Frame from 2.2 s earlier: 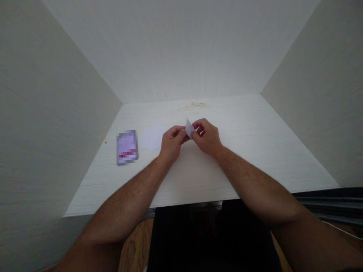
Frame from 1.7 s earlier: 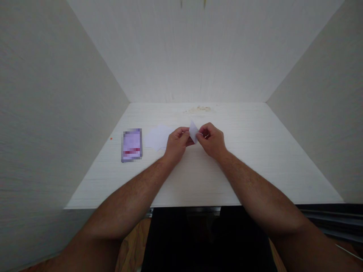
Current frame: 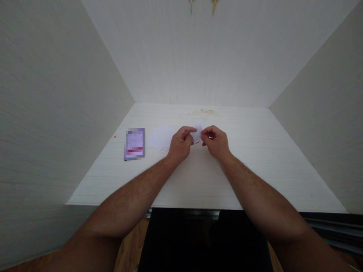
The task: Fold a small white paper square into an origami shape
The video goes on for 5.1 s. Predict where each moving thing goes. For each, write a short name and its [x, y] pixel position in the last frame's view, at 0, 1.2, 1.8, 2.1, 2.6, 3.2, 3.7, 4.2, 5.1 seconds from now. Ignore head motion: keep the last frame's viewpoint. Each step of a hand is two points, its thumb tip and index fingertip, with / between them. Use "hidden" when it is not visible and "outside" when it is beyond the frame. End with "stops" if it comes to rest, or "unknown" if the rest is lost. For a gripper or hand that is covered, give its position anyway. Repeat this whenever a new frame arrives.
left hand: [193, 136]/[196, 131] [191, 136]/[190, 131] [192, 136]/[190, 126] [192, 136]/[190, 125] [193, 136]/[191, 124] [197, 137]/[195, 129] [196, 136]/[195, 137] [195, 138]/[195, 133] [194, 137]/[193, 130]
right hand: [202, 136]/[203, 134] [194, 143]/[197, 136] [193, 143]/[197, 136] [193, 143]/[197, 136] [194, 141]/[198, 137] [197, 140]/[198, 140] [194, 141]/[198, 140] [198, 140]/[199, 141] [197, 139]/[199, 141]

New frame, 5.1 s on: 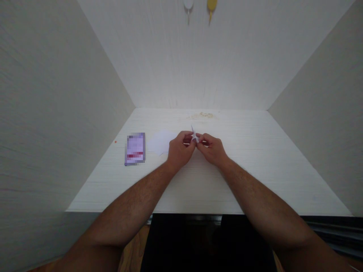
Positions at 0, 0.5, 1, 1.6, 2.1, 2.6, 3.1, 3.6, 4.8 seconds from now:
right hand: [197, 143]/[199, 145] [197, 146]/[197, 147] [201, 141]/[201, 141] [200, 140]/[200, 143] [199, 142]/[195, 138] [198, 141]/[196, 138] [199, 141]/[197, 139] [199, 141]/[199, 142] [201, 141]/[200, 140]

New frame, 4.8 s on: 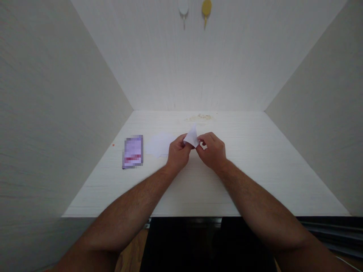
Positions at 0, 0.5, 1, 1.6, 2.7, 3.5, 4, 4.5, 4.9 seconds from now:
left hand: [194, 140]/[196, 137] [192, 143]/[196, 139] [190, 144]/[194, 135] [194, 141]/[193, 139] [192, 141]/[194, 138] [193, 143]/[194, 148] [194, 145]/[197, 143] stops

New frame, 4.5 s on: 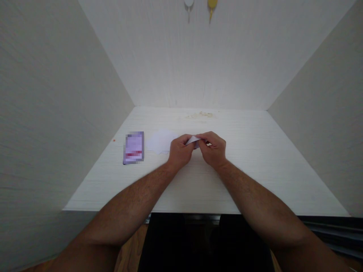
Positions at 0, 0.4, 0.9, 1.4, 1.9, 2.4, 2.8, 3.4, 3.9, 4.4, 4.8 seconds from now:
left hand: [195, 143]/[198, 140] [196, 141]/[197, 140] [192, 139]/[192, 141] [193, 141]/[192, 143] [193, 141]/[192, 143] [194, 143]/[196, 134] [194, 143]/[199, 141] [201, 147]/[200, 133] [198, 138]/[200, 137] [198, 140]/[195, 141] [198, 141]/[195, 140]
right hand: [202, 140]/[195, 138] [204, 139]/[200, 139] [198, 146]/[193, 144] [198, 145]/[196, 144] [200, 143]/[198, 143] [200, 143]/[203, 141] [197, 149]/[195, 137] [200, 140]/[201, 135] [200, 139]/[202, 137] [199, 140]/[199, 139] [200, 138]/[199, 139]

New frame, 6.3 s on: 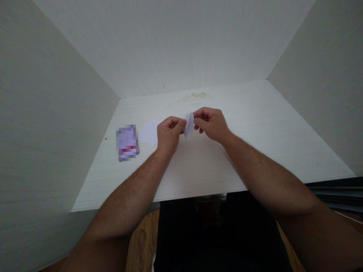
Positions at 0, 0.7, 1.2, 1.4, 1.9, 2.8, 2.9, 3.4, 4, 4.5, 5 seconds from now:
left hand: [186, 121]/[184, 124] [188, 122]/[186, 124] [189, 124]/[187, 126] [190, 124]/[188, 126] [191, 124]/[189, 126] [184, 119]/[183, 117] [185, 119]/[183, 117] [187, 121]/[187, 125] [190, 121]/[189, 128] stops
right hand: [193, 120]/[192, 118] [190, 120]/[192, 121] [191, 119]/[192, 121] [191, 118]/[193, 121] [192, 116]/[195, 121] [186, 122]/[191, 124] [187, 122]/[192, 124] [186, 124]/[192, 124] [188, 123]/[196, 124] [188, 125]/[197, 126] [190, 123]/[197, 127]

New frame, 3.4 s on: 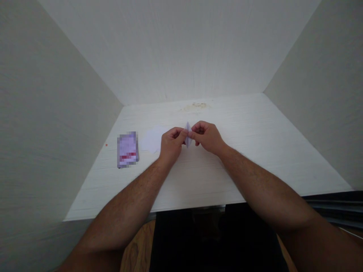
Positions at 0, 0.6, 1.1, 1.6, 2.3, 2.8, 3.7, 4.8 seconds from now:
left hand: [188, 131]/[188, 135] [191, 131]/[190, 137] [192, 129]/[190, 136] [192, 131]/[190, 138] [193, 133]/[191, 139] [191, 131]/[189, 134] [194, 132]/[191, 136] [195, 133]/[192, 137]
right hand: [187, 134]/[193, 134] [189, 133]/[197, 133] [189, 134]/[197, 136] [190, 133]/[198, 136] stops

